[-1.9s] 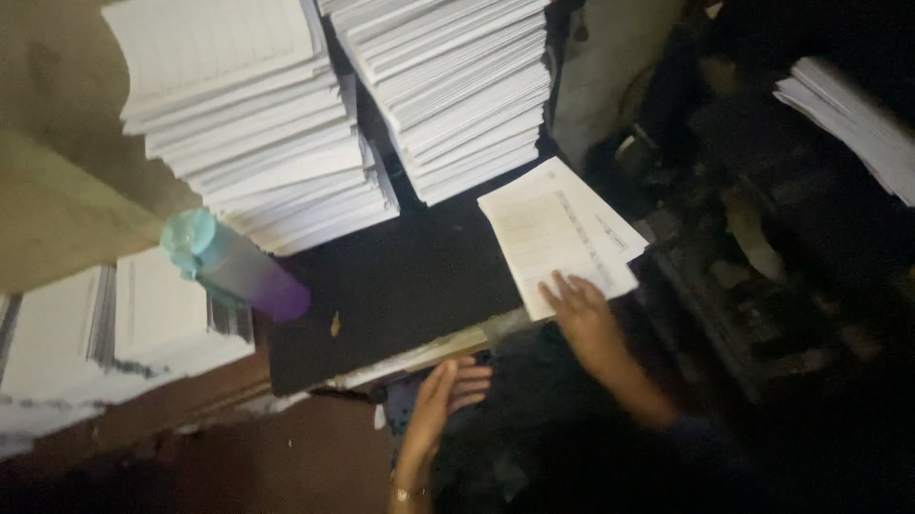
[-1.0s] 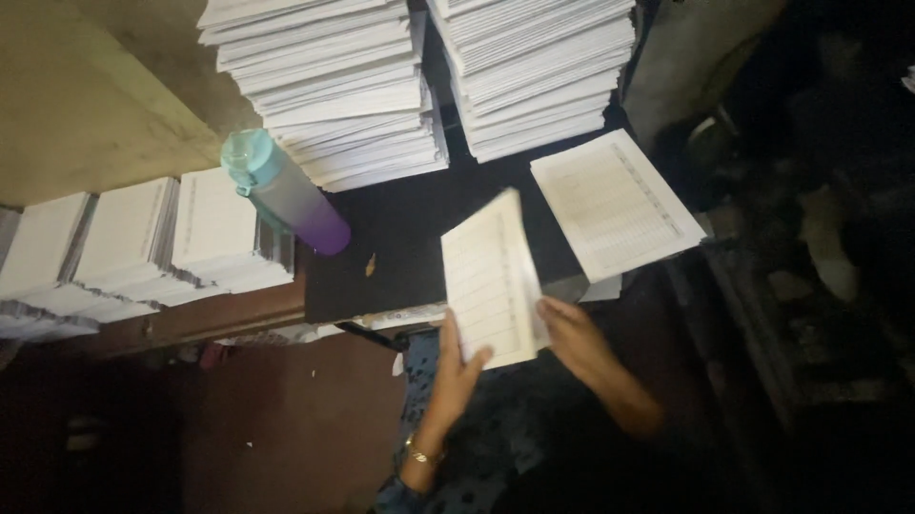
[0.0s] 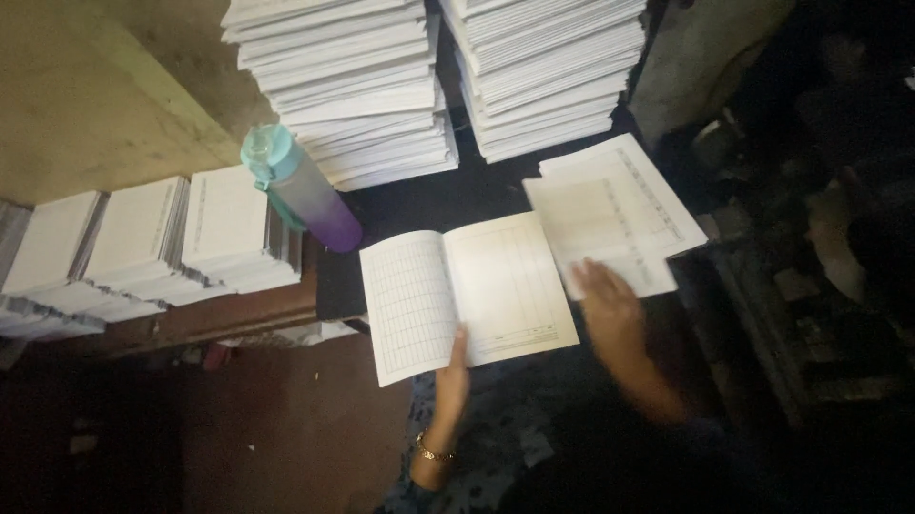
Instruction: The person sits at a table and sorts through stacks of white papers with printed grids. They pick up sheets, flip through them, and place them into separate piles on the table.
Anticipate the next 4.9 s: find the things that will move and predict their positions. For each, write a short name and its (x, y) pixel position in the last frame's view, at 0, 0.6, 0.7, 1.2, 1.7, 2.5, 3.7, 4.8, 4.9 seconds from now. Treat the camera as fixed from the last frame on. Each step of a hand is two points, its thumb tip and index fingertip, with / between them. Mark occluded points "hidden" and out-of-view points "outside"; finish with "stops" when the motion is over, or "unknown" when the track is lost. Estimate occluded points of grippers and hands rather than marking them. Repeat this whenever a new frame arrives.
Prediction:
folded booklet of white grid sheets: (466, 296) (465, 296) (467, 297) (468, 294) (468, 294) (470, 299) (479, 299) (490, 223) (480, 217)
folded white grid sheet: (598, 237) (509, 285) (511, 284) hidden hidden hidden hidden hidden hidden
folded white grid sheet: (633, 194) (633, 194) (633, 194) (633, 194) (615, 220) (512, 288) hidden hidden hidden
left hand: (462, 322)/(453, 320) (470, 339)/(459, 329) (471, 339)/(460, 331) (457, 348)/(462, 343) (460, 327)/(451, 323) (477, 346)/(454, 331) (467, 346)/(454, 332) (459, 270)/(440, 246) (448, 254)/(427, 230)
right hand: (579, 296)/(568, 273) (576, 287)/(570, 297) (566, 287)/(556, 292) (566, 287)/(561, 282) (588, 282)/(591, 253) (577, 293)/(571, 302) (619, 274)/(631, 246) (540, 248)/(549, 218) (530, 233)/(535, 206)

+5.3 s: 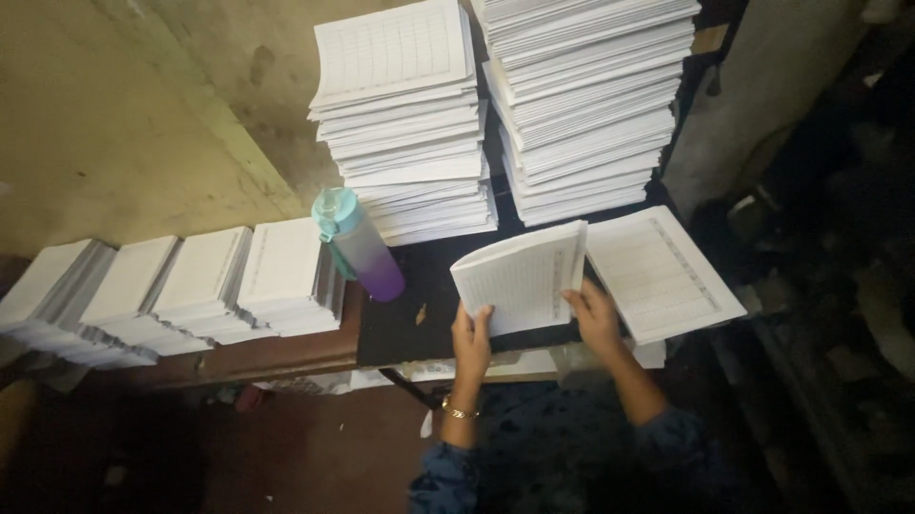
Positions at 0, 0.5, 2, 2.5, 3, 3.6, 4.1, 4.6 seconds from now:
folded booklet of white grid sheets: (523, 278) (518, 270) (519, 272) (527, 292) (574, 325) (545, 322) (527, 327) (525, 329)
left hand: (487, 306)/(470, 286) (494, 312)/(472, 293) (497, 316)/(479, 303) (506, 320)/(478, 298) (556, 357)/(524, 318) (535, 396)/(521, 353) (522, 404)/(510, 359) (511, 405)/(481, 370)
right hand: (563, 292)/(564, 281) (559, 304)/(562, 286) (565, 301)/(566, 293) (571, 323)/(574, 298) (613, 349)/(620, 331) (592, 342)/(600, 329) (576, 357)/(579, 328) (572, 365)/(577, 336)

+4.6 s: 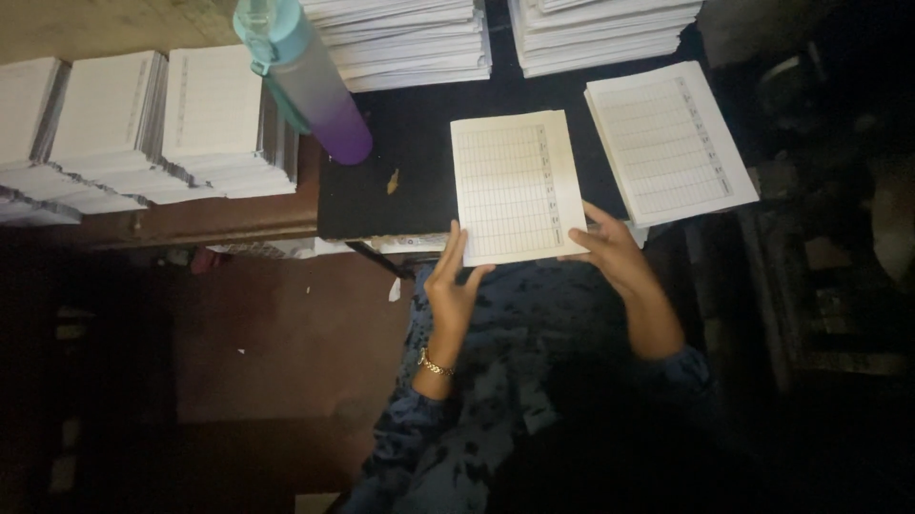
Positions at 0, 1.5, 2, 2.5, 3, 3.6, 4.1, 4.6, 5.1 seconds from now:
left hand: (494, 267)/(465, 230) (489, 261)/(470, 243) (492, 257)/(472, 244) (487, 247)/(487, 247) (485, 245)/(488, 246) (491, 254)/(480, 240) (531, 264)/(531, 224) (513, 238)/(514, 232) (450, 241)/(456, 222)
right hand: (566, 229)/(573, 198) (561, 244)/(570, 210) (561, 243)/(573, 210) (615, 228)/(609, 204) (585, 229)/(586, 205) (552, 217)/(555, 181) (553, 222)/(556, 186) (572, 204)/(561, 190) (538, 210)/(551, 156)

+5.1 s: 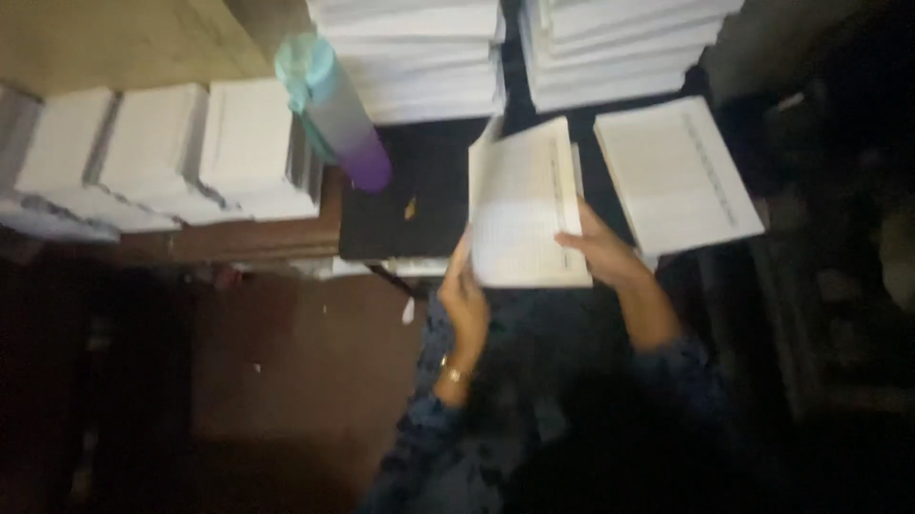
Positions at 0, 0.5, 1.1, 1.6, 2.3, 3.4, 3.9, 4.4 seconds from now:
folded booklet of white grid sheets: (528, 204) (581, 190) (530, 206) (528, 208) (530, 204) (535, 210) stops
left hand: (465, 266)/(471, 248) (509, 294)/(506, 247) (532, 292)/(531, 251) (515, 259)/(509, 254) (522, 264)/(514, 247) (534, 292)/(528, 244) (539, 291)/(535, 251) (529, 268)/(532, 264)
right hand: (550, 238)/(562, 188) (626, 226)/(642, 166) (557, 235)/(572, 186) (576, 222)/(575, 193) (559, 239)/(575, 188) (563, 238)/(579, 191) (592, 199)/(579, 198) (600, 199)/(576, 206)

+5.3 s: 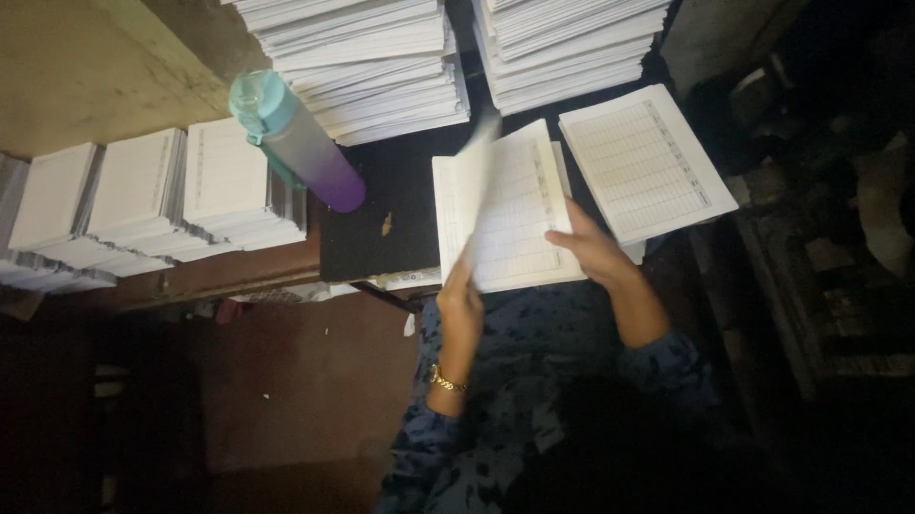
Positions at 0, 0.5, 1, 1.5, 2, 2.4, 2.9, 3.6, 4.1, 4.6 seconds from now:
folded booklet of white grid sheets: (510, 207) (539, 198) (501, 214) (500, 214) (499, 213) (502, 205) (549, 184) (498, 216) stops
left hand: (469, 282)/(472, 266) (520, 320)/(477, 240) (513, 301)/(508, 253) (496, 271)/(494, 265) (501, 265)/(484, 261) (469, 269)/(469, 240) (524, 309)/(476, 235) (499, 272)/(501, 263) (502, 261)/(487, 260) (495, 265)/(486, 258)
right hand: (541, 236)/(555, 188) (579, 222)/(590, 169) (534, 234)/(546, 193) (554, 201)/(551, 195) (549, 191)/(552, 199) (540, 231)/(556, 185) (588, 210)/(606, 148) (550, 199)/(554, 191) (550, 194)/(543, 202) (553, 195)/(547, 203)

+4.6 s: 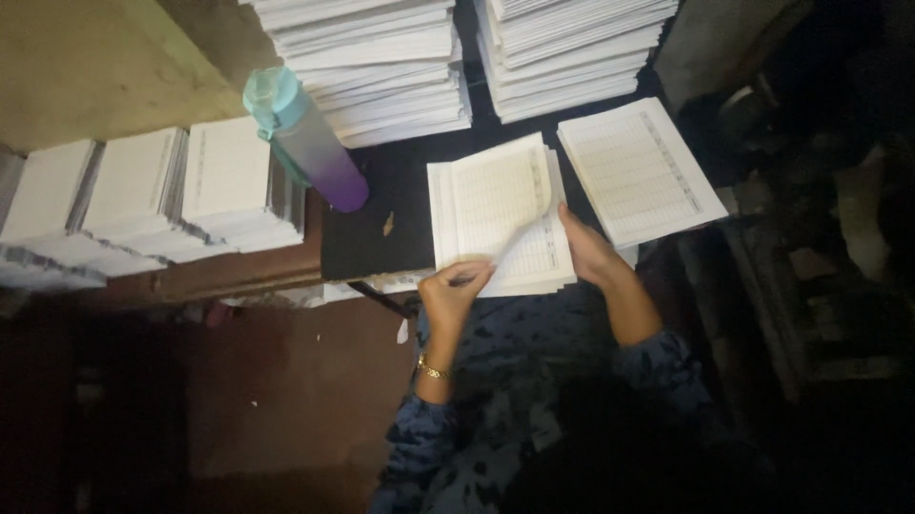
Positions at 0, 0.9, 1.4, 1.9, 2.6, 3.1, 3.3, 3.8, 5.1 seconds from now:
folded booklet of white grid sheets: (499, 218) (523, 214) (501, 222) (504, 218) (509, 219) (500, 225) (501, 224) (500, 227) (522, 213)
left hand: (496, 269)/(487, 262) (519, 323)/(478, 240) (513, 298)/(505, 261) (483, 280)/(486, 242) (523, 309)/(461, 233) (507, 289)/(505, 265) (523, 305)/(512, 262) (512, 277)/(513, 275) (517, 312)/(476, 242)
right hand: (553, 201)/(546, 210) (564, 228)/(573, 183) (547, 223)/(552, 200) (544, 243)/(553, 195) (547, 240)/(554, 198) (543, 225)/(547, 202) (551, 215)/(550, 203) (572, 204)/(536, 211) (560, 234)/(565, 183)

